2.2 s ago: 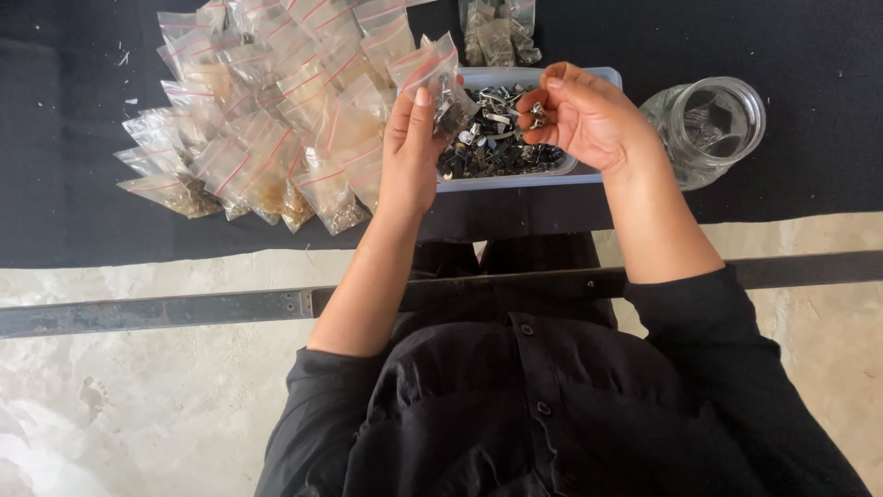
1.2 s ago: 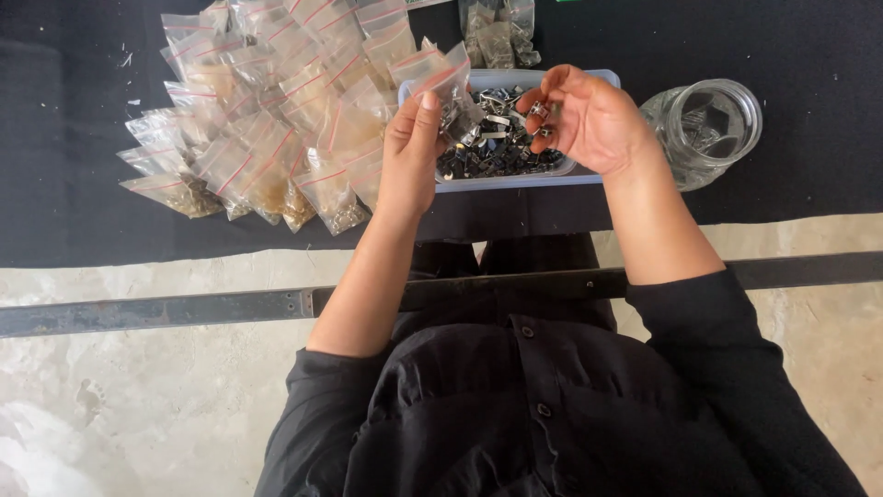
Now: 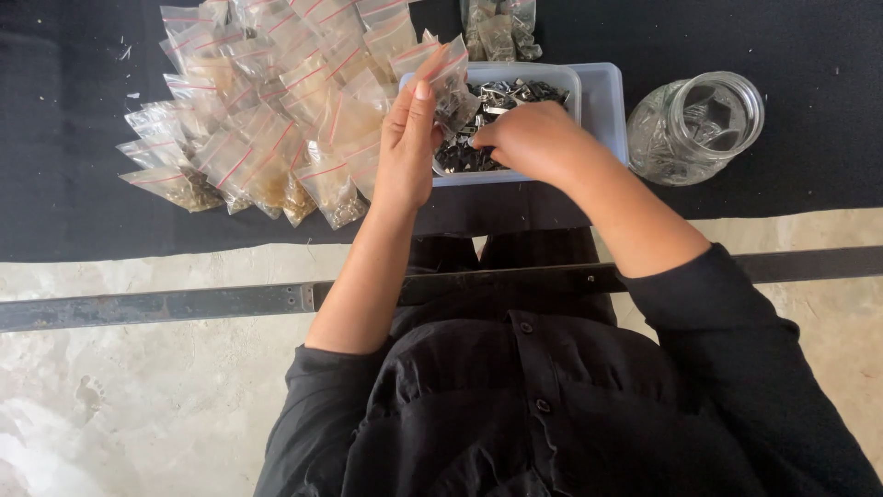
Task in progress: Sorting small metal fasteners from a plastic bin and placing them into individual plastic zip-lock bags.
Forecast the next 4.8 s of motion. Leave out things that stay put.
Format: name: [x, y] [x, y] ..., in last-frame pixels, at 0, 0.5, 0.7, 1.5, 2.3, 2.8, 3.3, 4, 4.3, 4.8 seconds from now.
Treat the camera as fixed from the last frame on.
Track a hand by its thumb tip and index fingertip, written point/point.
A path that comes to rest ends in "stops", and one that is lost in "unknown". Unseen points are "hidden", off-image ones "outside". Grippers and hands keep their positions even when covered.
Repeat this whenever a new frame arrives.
small clear zip-lock bag with red seal: [450, 88] [443, 89] [448, 89] [499, 113] [494, 139] stops
handful of small silver metal fasteners: hidden hidden hidden hidden hidden [543, 79] [520, 117] [527, 118] [529, 113] hidden
left hand: [425, 87]/[447, 54] [420, 87]/[441, 53] [427, 86]/[445, 56] [495, 125]/[500, 103] [504, 151]/[504, 112] [506, 148]/[505, 112] [513, 154]/[505, 113] stops
right hand: [499, 152]/[478, 147] [502, 137]/[500, 141] [518, 127]/[520, 127] [526, 98]/[516, 92] [520, 138]/[501, 130] [551, 92]/[536, 63] [532, 127]/[522, 113] [524, 129]/[508, 111] [524, 121]/[514, 113] [526, 118]/[509, 120]

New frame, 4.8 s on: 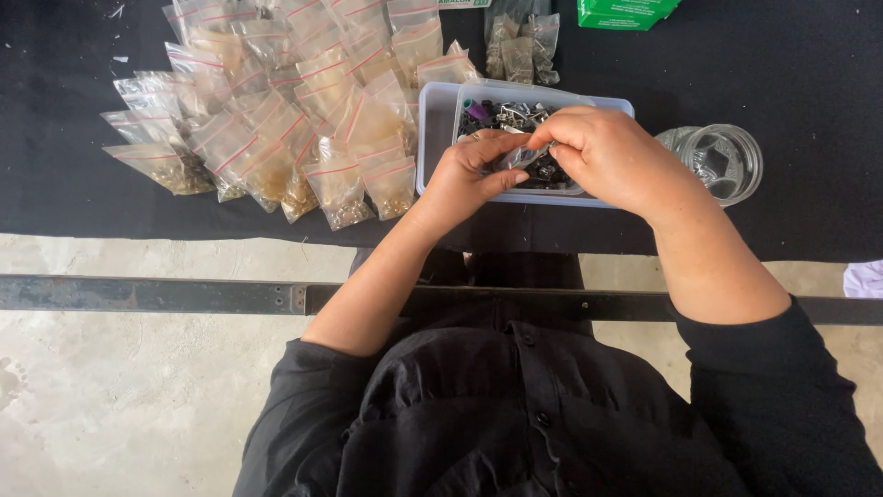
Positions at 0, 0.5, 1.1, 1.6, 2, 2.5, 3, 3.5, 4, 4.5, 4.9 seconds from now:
small clear zip-lock bag with red seal: [521, 157] [522, 160] [520, 160] [519, 149] [516, 150] [517, 158] [509, 157] [527, 129] [525, 145] [522, 152] [503, 146]
left hand: [528, 180]/[526, 139] [529, 181]/[526, 139] [529, 180]/[527, 141] [524, 169]/[520, 133] [521, 171]/[516, 134] [522, 174]/[523, 138] [527, 179]/[526, 128] outside unknown
right hand: [552, 146]/[534, 146] [551, 148]/[534, 143] [542, 152]/[531, 148] [542, 181]/[543, 180] [537, 168]/[539, 172] [564, 148]/[547, 151] [536, 155]/[531, 149] [553, 120]/[553, 119] [550, 135]/[548, 136] [546, 138]/[544, 137] [526, 127]/[523, 130]

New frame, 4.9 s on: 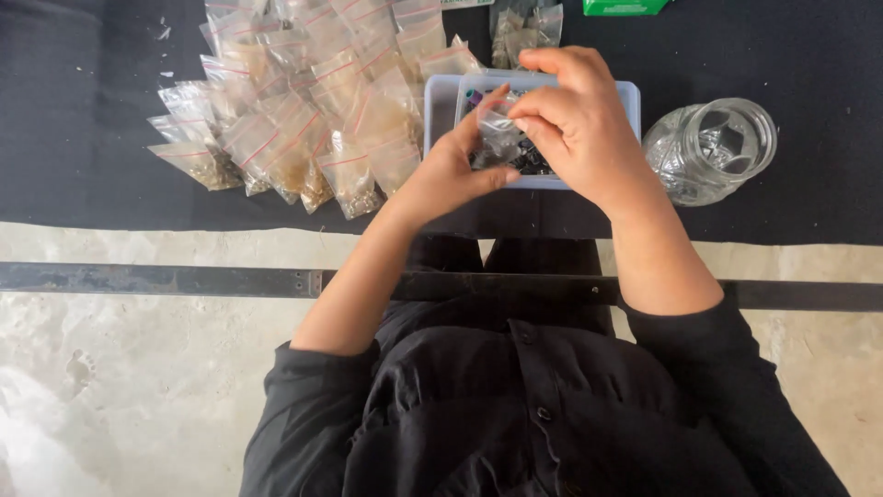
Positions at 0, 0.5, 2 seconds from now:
small clear zip-lock bag with red seal: [498, 134] [460, 103] [463, 117]
left hand: [515, 168]/[503, 90] [480, 121]/[458, 71] [478, 131]/[457, 86]
right hand: [517, 113]/[515, 116] [506, 169]/[498, 163] [517, 166]/[513, 164]

